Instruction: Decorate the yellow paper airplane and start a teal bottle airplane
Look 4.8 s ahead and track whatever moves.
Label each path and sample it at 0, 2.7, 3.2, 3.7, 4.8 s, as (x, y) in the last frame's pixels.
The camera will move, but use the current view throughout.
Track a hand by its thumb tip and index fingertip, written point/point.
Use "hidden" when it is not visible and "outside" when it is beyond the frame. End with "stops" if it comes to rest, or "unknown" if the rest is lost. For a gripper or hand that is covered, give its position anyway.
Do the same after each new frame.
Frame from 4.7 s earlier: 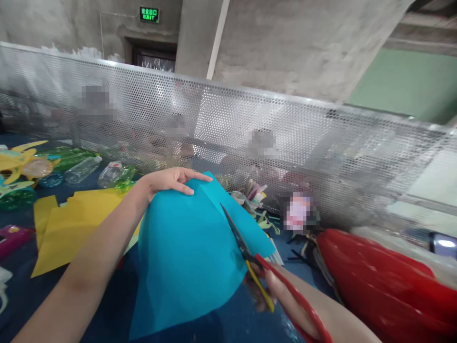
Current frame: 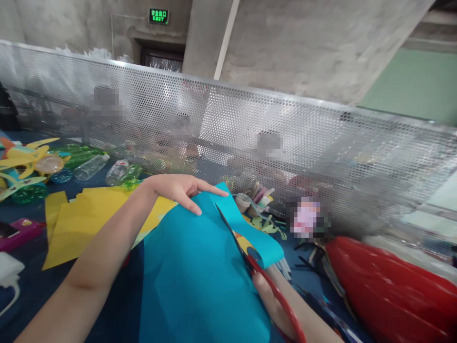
large teal paper sheet: (200, 276) (194, 281) (194, 281) (191, 281) (189, 282)
teal paper strip: (251, 233) (260, 241) stops
right hand: (226, 244)/(214, 220) (241, 272)/(246, 224) unknown

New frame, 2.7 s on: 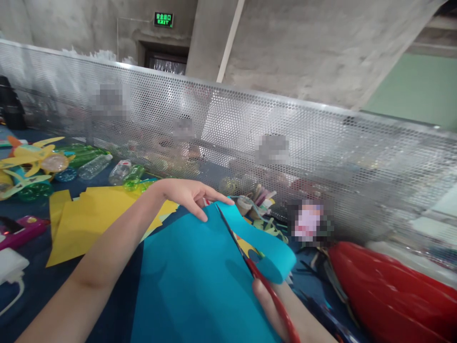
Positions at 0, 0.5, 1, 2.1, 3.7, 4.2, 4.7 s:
large teal paper sheet: (196, 281) (196, 281) (193, 281) (191, 283) (172, 232) (135, 220) (131, 234)
teal paper strip: (263, 243) (263, 243) (262, 243) (263, 245) (197, 187) (178, 190) (182, 222)
red and yellow scissors: (250, 264) (248, 264) (246, 264) (246, 263) hidden (300, 261) (303, 269)
left hand: (207, 223)/(236, 203) (207, 224)/(237, 204) (206, 223)/(235, 203) (208, 226)/(236, 205) (171, 169)/(179, 159) (150, 173)/(161, 168) (178, 190)/(178, 189)

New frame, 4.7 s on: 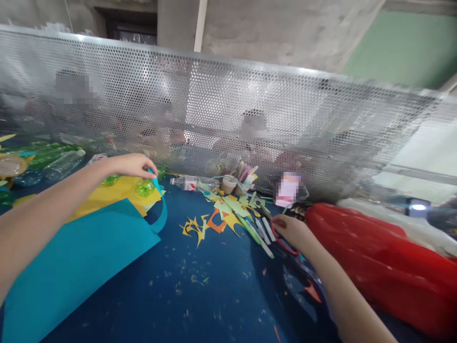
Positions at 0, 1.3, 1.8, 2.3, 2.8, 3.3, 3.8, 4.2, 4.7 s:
teal paper strip: (162, 210) (198, 281) stops
white marker pen: (268, 229) (213, 219) (221, 237) (220, 242) (224, 233) (221, 236) (218, 237) stops
left hand: (156, 178)/(158, 177) (197, 217)/(204, 218) (205, 239)/(208, 237) (206, 242)/(203, 244) (202, 231)/(201, 228) (199, 271)/(210, 260) (198, 274)/(211, 258) stops
right hand: (275, 225)/(271, 224) (226, 215)/(227, 223) (215, 229)/(220, 234) (207, 239)/(210, 239) (227, 222)/(223, 232) (217, 228)/(224, 236) (214, 230)/(222, 241) stops

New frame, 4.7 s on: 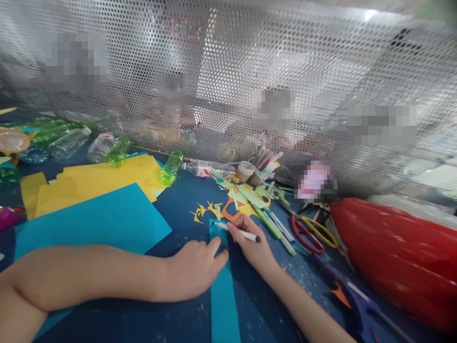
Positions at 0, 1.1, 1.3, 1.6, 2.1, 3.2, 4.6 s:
teal paper strip: (224, 288) (224, 288) (224, 288) (224, 288) (240, 296) (240, 290) (223, 267)
white marker pen: (239, 232) (249, 232) (252, 231) (252, 226) (253, 225) (255, 224) (257, 221)
left hand: (211, 267)/(225, 250) (212, 267)/(226, 250) (211, 267)/(226, 250) (210, 268)/(226, 251) (219, 289)/(234, 286) (223, 291)/(232, 278) (223, 255)/(235, 243)
right hand: (228, 222)/(237, 232) (243, 223)/(252, 232) (245, 219)/(254, 230) (248, 211)/(248, 223) (248, 212)/(247, 222) (250, 211)/(250, 222) (260, 209)/(252, 218)

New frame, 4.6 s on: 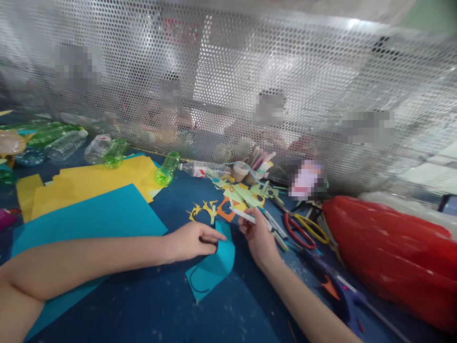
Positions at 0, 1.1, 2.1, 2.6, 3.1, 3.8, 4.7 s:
teal paper strip: (216, 262) (209, 283) (221, 284) stops
white marker pen: (250, 218) (249, 223) (234, 230) (233, 232) (234, 230) (243, 229) (250, 222)
left hand: (218, 251)/(229, 240) (197, 260)/(221, 246) (217, 259)/(217, 243) (216, 259)/(214, 249) (216, 259)/(216, 248) (216, 259)/(218, 246) (204, 259)/(220, 246)
right hand: (253, 207)/(245, 216) (246, 208)/(240, 221) (225, 221)/(233, 231) (223, 223)/(232, 232) (223, 222)/(232, 230) (235, 220)/(243, 229) (245, 210)/(250, 222)

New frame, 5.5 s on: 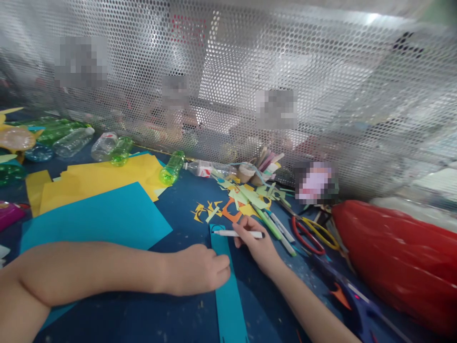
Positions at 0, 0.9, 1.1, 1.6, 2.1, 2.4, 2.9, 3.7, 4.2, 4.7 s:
teal paper strip: (228, 291) (228, 291) (228, 291) (228, 291) (228, 291) (228, 291) (228, 289) (213, 261) (209, 252) (210, 227)
red and yellow scissors: (307, 230) (307, 230) (307, 230) (307, 230) (307, 230) (307, 230) (309, 229) (309, 219) (309, 208) (240, 223)
white marker pen: (239, 233) (244, 225) (242, 225) (236, 226) (250, 211) (271, 223) (288, 229) stops
left hand: (216, 270)/(217, 275) (210, 216)/(214, 212) (212, 218)/(215, 213) (218, 222)/(218, 221) (217, 218)/(218, 208) (225, 251)/(218, 220) (223, 255)/(226, 226) (219, 215)/(218, 203) (218, 205)/(219, 204) (219, 189)/(220, 191)
right hand: (233, 222)/(242, 233) (246, 214)/(251, 229) (242, 216)/(246, 228) (240, 217)/(243, 230) (254, 212)/(247, 211) (273, 228)/(271, 225) (315, 222)/(314, 227) unknown

